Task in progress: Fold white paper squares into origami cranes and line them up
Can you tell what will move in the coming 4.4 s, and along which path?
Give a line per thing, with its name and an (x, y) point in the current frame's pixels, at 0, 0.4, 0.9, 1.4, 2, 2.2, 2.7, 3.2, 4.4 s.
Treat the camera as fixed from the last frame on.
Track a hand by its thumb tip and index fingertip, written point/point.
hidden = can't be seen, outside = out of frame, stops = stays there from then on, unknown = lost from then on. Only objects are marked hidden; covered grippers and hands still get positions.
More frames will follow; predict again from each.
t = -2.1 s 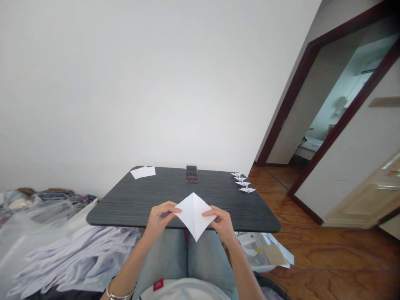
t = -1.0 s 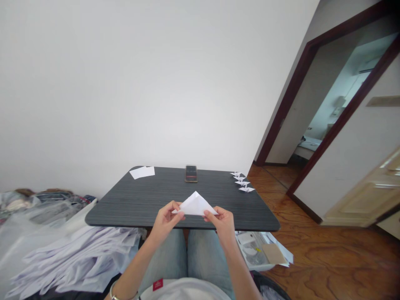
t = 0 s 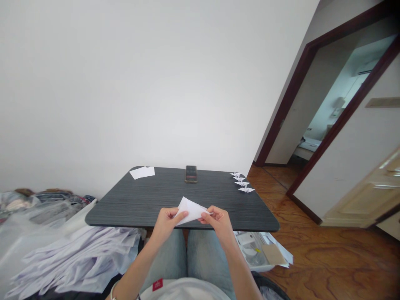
left hand: (188, 213)/(186, 222) (189, 212)/(182, 217) (189, 212)/(183, 208) (194, 217)/(189, 207) stops
right hand: (201, 213)/(203, 217) (203, 210)/(208, 216) (206, 208)/(209, 213) (205, 208)/(208, 209) (208, 206)/(206, 210) (208, 205)/(206, 210) (209, 205)/(207, 210) (215, 203)/(212, 209) (197, 214)/(196, 217)

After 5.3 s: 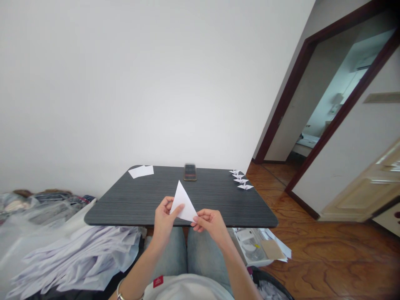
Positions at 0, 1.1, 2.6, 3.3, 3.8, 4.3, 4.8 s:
left hand: (184, 205)/(177, 203) (178, 197)/(176, 199) (188, 206)/(185, 204) stops
right hand: (193, 217)/(193, 219) (194, 217)/(195, 215) (200, 210)/(198, 212) (200, 211)/(199, 216) (201, 209)/(198, 215) (200, 213)/(197, 217) (203, 210)/(197, 212)

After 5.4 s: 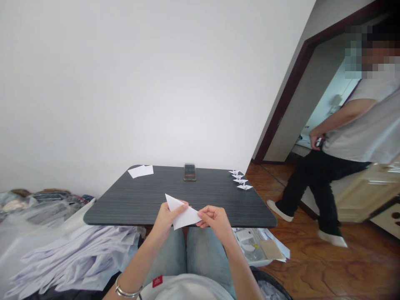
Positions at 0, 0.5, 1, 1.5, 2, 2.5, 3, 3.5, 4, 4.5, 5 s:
white origami paper being folded: (181, 213) (185, 215) (190, 223) (192, 228) (192, 228) (192, 228) (189, 223) (187, 216) (185, 210) (194, 226) (189, 209)
left hand: (188, 206)/(187, 205) (177, 197)/(178, 196) (185, 203)/(183, 201) (186, 202)/(184, 208) (190, 206)/(188, 210) (186, 203)/(187, 209) (184, 200)/(182, 205) (181, 201)/(177, 200) (190, 208)/(183, 195) (198, 229)/(195, 224) (186, 204)/(183, 197)
right hand: (197, 213)/(197, 217) (200, 212)/(200, 216) (196, 216)/(197, 218) (194, 220)/(194, 224) (194, 219)/(194, 223) (195, 220)/(194, 223) (191, 228)/(190, 222) (199, 217)/(197, 214) (202, 209)/(199, 209) (198, 208)/(198, 210) (201, 208)/(203, 214)

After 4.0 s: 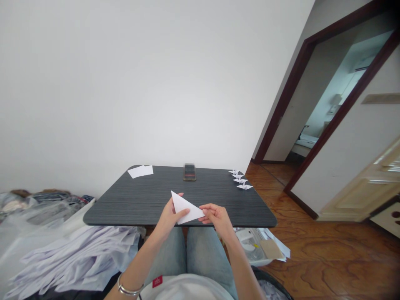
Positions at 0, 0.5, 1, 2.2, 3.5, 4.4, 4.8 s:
white origami paper being folded: (185, 210) (194, 226) (189, 209) stops
left hand: (190, 208)/(183, 195) (198, 228)/(195, 223) (186, 204)/(183, 197) (198, 232)/(198, 210) (193, 229)/(197, 212) (187, 226)/(193, 212) (186, 226)/(193, 212)
right hand: (202, 209)/(199, 209) (198, 208)/(198, 210) (201, 208)/(203, 214) (206, 208)/(205, 212) (203, 218)/(196, 210) (195, 223)/(192, 213) (194, 224)/(195, 213)

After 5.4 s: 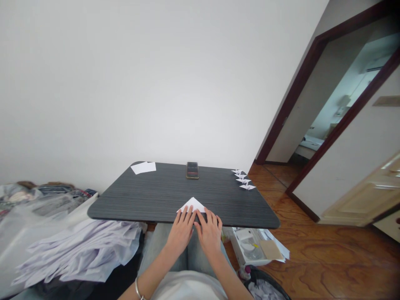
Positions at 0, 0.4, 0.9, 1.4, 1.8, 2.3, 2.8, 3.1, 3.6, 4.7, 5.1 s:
left hand: (189, 226)/(196, 211) (189, 225)/(195, 211) (185, 224)/(188, 207) (190, 225)/(195, 212) (189, 225)/(195, 212) (189, 226)/(195, 211) (189, 226)/(196, 212) (188, 226)/(196, 212) (182, 226)/(188, 211) (186, 211)/(184, 209) (185, 205)/(183, 208)
right hand: (198, 221)/(198, 211) (198, 222)/(200, 211) (197, 222)/(199, 211) (196, 223)/(196, 211) (197, 223)/(201, 211) (200, 223)/(207, 211) (196, 225)/(199, 212) (195, 226)/(198, 212) (199, 223)/(205, 211) (200, 223)/(207, 212) (209, 213)/(210, 205)

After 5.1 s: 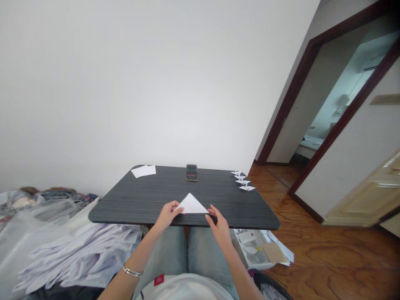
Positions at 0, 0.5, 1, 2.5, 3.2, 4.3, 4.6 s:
white origami paper being folded: (190, 206) (195, 205) (198, 203) (198, 205) (194, 213) stops
left hand: (184, 208)/(182, 210) (188, 210)/(185, 206) (184, 206)/(186, 202) (175, 204)/(177, 198) (191, 232)/(199, 220) (192, 231)/(196, 219) (190, 230)/(196, 219)
right hand: (208, 215)/(209, 206) (211, 212)/(211, 219) (213, 211)/(213, 219) (212, 212)/(211, 220) (209, 215)/(208, 223) (203, 230)/(197, 218) (203, 229)/(199, 219)

